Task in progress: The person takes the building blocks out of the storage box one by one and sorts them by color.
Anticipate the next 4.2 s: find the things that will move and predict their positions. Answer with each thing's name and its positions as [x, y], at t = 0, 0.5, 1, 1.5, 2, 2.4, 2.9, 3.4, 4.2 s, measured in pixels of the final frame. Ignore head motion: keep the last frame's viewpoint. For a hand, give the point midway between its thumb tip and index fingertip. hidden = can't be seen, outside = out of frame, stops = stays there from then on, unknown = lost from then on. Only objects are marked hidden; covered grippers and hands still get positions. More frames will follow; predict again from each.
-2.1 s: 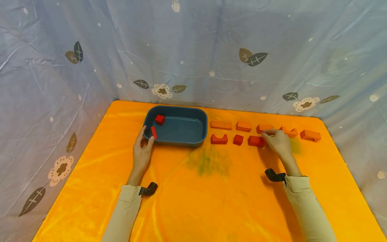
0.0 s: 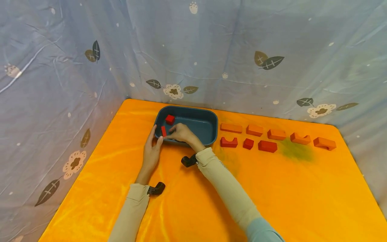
flat red rectangular block: [164, 131] [165, 132] [173, 130] [184, 127] [202, 127] [217, 127] [243, 131] [268, 138] [294, 149]
right hand: [167, 135] [168, 136] [176, 129] [188, 123] [207, 123] [223, 123] [250, 127] [278, 135] [303, 147]

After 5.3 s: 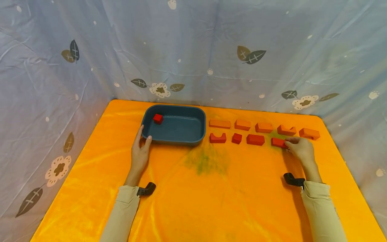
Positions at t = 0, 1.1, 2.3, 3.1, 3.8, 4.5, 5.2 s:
red cube block: [158, 118] [158, 118] [158, 118] [156, 119] [164, 121] [179, 119] [202, 119]
right hand: [288, 142] [237, 121] [170, 121] [159, 120] [163, 119] [180, 116] [205, 115]

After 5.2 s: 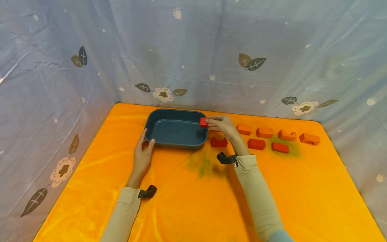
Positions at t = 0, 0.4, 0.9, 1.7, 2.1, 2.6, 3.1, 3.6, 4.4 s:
red cube block: [204, 122] [213, 123] [239, 129] [271, 139] [285, 144] [299, 150] [303, 151] stops
right hand: [207, 119] [217, 120] [244, 126] [278, 137] [293, 142] [307, 147] [310, 149] [310, 150] unknown

